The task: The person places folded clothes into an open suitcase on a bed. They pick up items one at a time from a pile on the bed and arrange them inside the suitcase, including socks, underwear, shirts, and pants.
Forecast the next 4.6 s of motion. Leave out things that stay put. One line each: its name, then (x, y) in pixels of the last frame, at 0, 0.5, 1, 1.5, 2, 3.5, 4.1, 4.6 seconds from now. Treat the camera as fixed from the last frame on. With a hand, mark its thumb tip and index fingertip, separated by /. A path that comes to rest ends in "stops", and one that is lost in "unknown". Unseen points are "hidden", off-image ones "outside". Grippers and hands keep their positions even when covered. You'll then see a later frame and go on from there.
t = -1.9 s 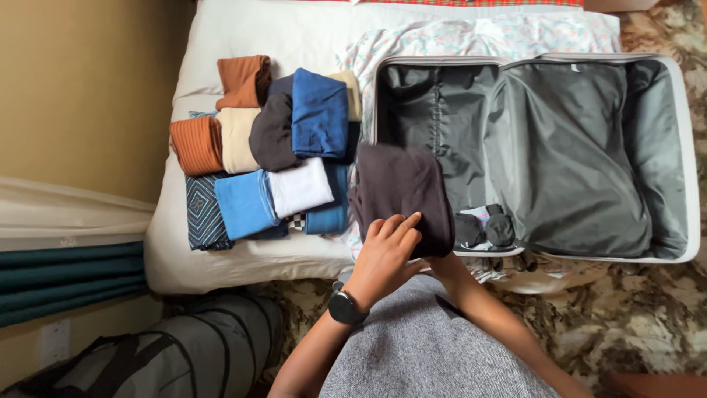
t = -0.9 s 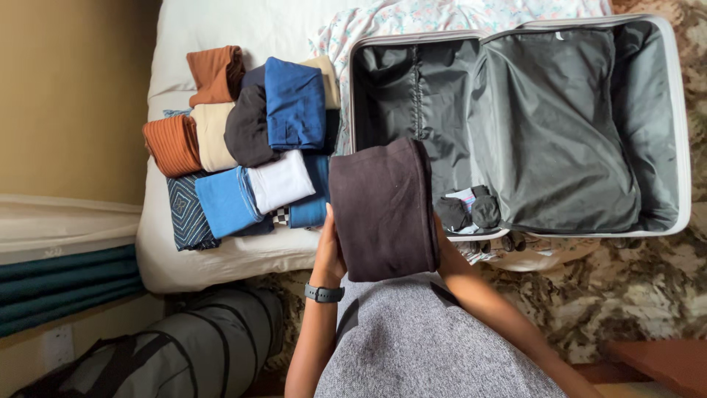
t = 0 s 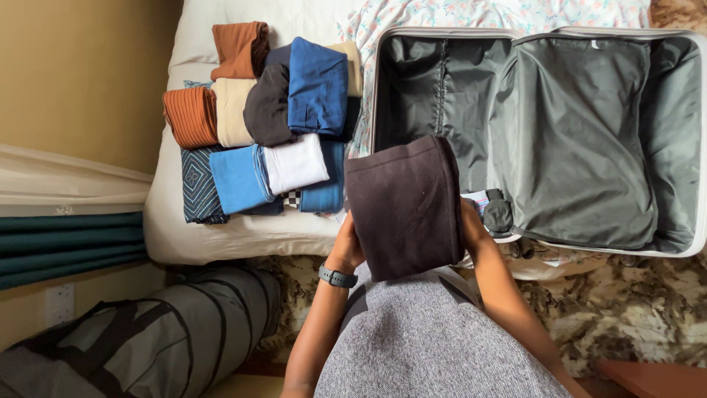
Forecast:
dark brown folded garment: (404, 208) (410, 227) (411, 231) (411, 235) (402, 234) (412, 179) (425, 226) (435, 243)
left hand: (354, 203)/(375, 195) (362, 206)/(378, 195) (363, 206)/(381, 198) (359, 206)/(381, 198) (351, 199)/(377, 195) (414, 235)/(413, 189) (411, 258)/(417, 251) (417, 259)/(415, 242)
right hand: (453, 193)/(435, 196) (400, 208)/(403, 164) (388, 204)/(396, 182) (385, 166)/(390, 154) (379, 197)/(386, 159) (465, 166)/(430, 166) (464, 199)/(434, 194) (439, 225)/(427, 207)

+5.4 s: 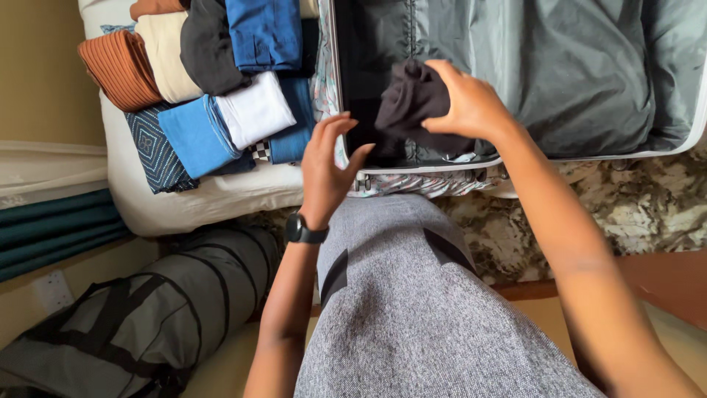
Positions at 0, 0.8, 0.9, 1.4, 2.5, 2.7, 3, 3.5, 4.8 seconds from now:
dark brown folded garment: (422, 107) (396, 133) (396, 129) (395, 133) (399, 130) (406, 133) (409, 132) (408, 129) (405, 139)
left hand: (371, 146)/(350, 120) (353, 187)/(341, 184) (355, 186)/(342, 183) (390, 164)/(372, 159) (392, 131)/(371, 117) (394, 121)/(369, 106) (397, 117)/(371, 111) (406, 122)/(375, 127) (399, 156)/(380, 145)
right hand: (425, 126)/(427, 64) (397, 114)/(381, 103) (395, 110)/(380, 94) (389, 109)/(386, 82) (403, 107)/(413, 81) (414, 106)/(434, 87) (416, 105)/(422, 105) (417, 103)/(431, 106) (382, 123)/(386, 96)

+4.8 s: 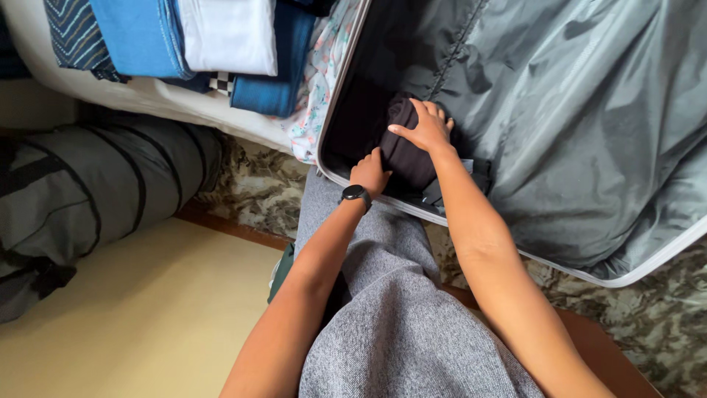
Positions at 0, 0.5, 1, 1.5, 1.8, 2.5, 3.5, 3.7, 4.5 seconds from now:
left hand: (389, 173)/(377, 148) (385, 171)/(373, 155) (379, 175)/(369, 164) (362, 170)/(352, 166) (329, 127)/(318, 141) (250, 48)/(243, 67) outside outside outside
right hand: (391, 130)/(415, 98) (393, 131)/(418, 99) (383, 176)/(401, 147) (387, 165)/(393, 156) (403, 129)/(405, 146) (362, 95)/(354, 118) (350, 162)/(348, 161) (344, 166)/(343, 166) (341, 160)/(342, 159)

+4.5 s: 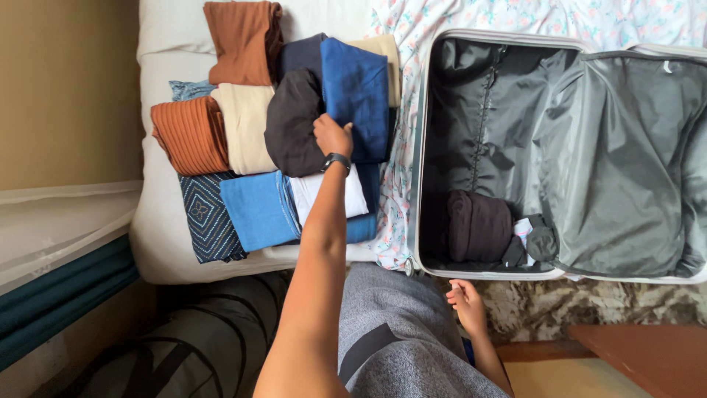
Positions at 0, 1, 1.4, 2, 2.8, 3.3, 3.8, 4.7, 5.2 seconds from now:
royal blue folded garment: (356, 99) (368, 104) (489, 172) (552, 256) (486, 268) (495, 264) (506, 252) (520, 141) (511, 153)
left hand: (350, 125)/(328, 116) (377, 109)/(362, 94) (483, 186)/(478, 159) (559, 298)/(534, 260) (488, 283)/(480, 265) (489, 273)/(481, 254) (496, 283)/(494, 267) (471, 292)/(471, 280) (487, 286)/(486, 274)
right hand: (453, 281)/(448, 278) (451, 278)/(447, 271) (517, 245)/(493, 230) (578, 258)/(536, 242) (547, 246)/(502, 241) (564, 281)/(529, 264) (531, 263)/(522, 252) (530, 163)/(519, 156) (516, 182)/(504, 178)

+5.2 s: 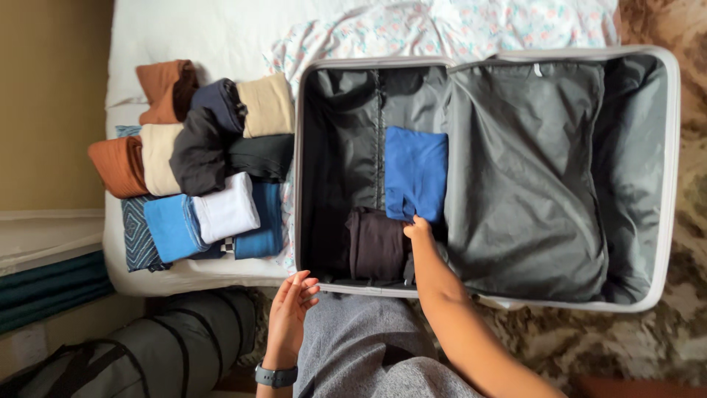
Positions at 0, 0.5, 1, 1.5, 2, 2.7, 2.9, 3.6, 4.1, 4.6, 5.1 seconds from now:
royal blue folded garment: (415, 174) (393, 192) stops
black and white garment: (199, 151) (199, 151) (199, 151) (199, 151) (199, 151) (206, 152) (197, 146) (222, 261) (215, 309) (245, 306) (263, 258)
left hand: (296, 282)/(307, 273) (290, 296)/(301, 288) (279, 299)/(289, 292) (249, 289)/(258, 293) (211, 269)/(208, 264) (227, 176)/(226, 163) (207, 165)/(209, 155) (176, 218)/(188, 214) (175, 276)/(185, 263) (266, 375)/(270, 347) (133, 300)/(161, 278)
right hand: (418, 201)/(409, 197) (385, 213)/(398, 193) (382, 236)/(390, 224) (343, 252)/(340, 253) (309, 282)/(305, 269) (299, 303)/(303, 288) (309, 306)/(314, 292) (248, 306)/(248, 289) (272, 285)/(269, 273) (274, 259)/(266, 249) (290, 251)/(278, 237)

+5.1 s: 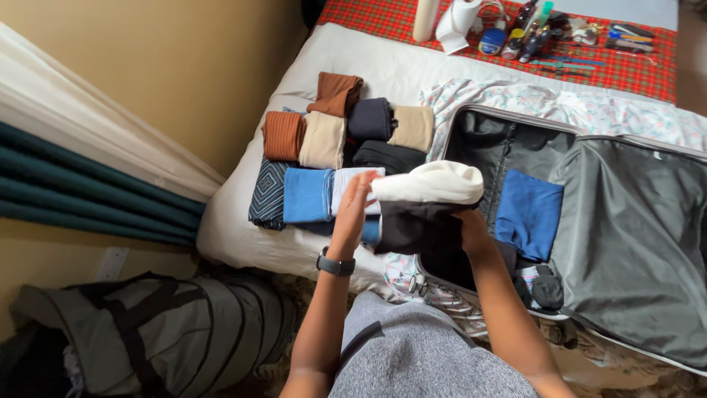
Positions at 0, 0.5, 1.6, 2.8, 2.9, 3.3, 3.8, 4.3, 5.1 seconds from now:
black and white garment: (428, 208) (393, 218) (410, 171) (364, 234) (365, 229) (372, 219) (400, 150) (405, 108) (375, 160)
left hand: (365, 180)/(380, 177) (380, 177)/(388, 170) (299, 167)/(305, 156) (316, 290)/(325, 287) (312, 290)/(327, 287) (313, 246)/(315, 255) (318, 113)/(308, 96) (317, 74)/(312, 56) (286, 83)/(297, 91)
right hand: (453, 209)/(442, 196) (432, 182)/(434, 170) (516, 109)/(509, 98) (427, 253)/(428, 263) (431, 248)/(432, 255) (444, 205)/(442, 205) (512, 103)/(522, 96) (542, 100)/(546, 86) (515, 102)/(498, 105)

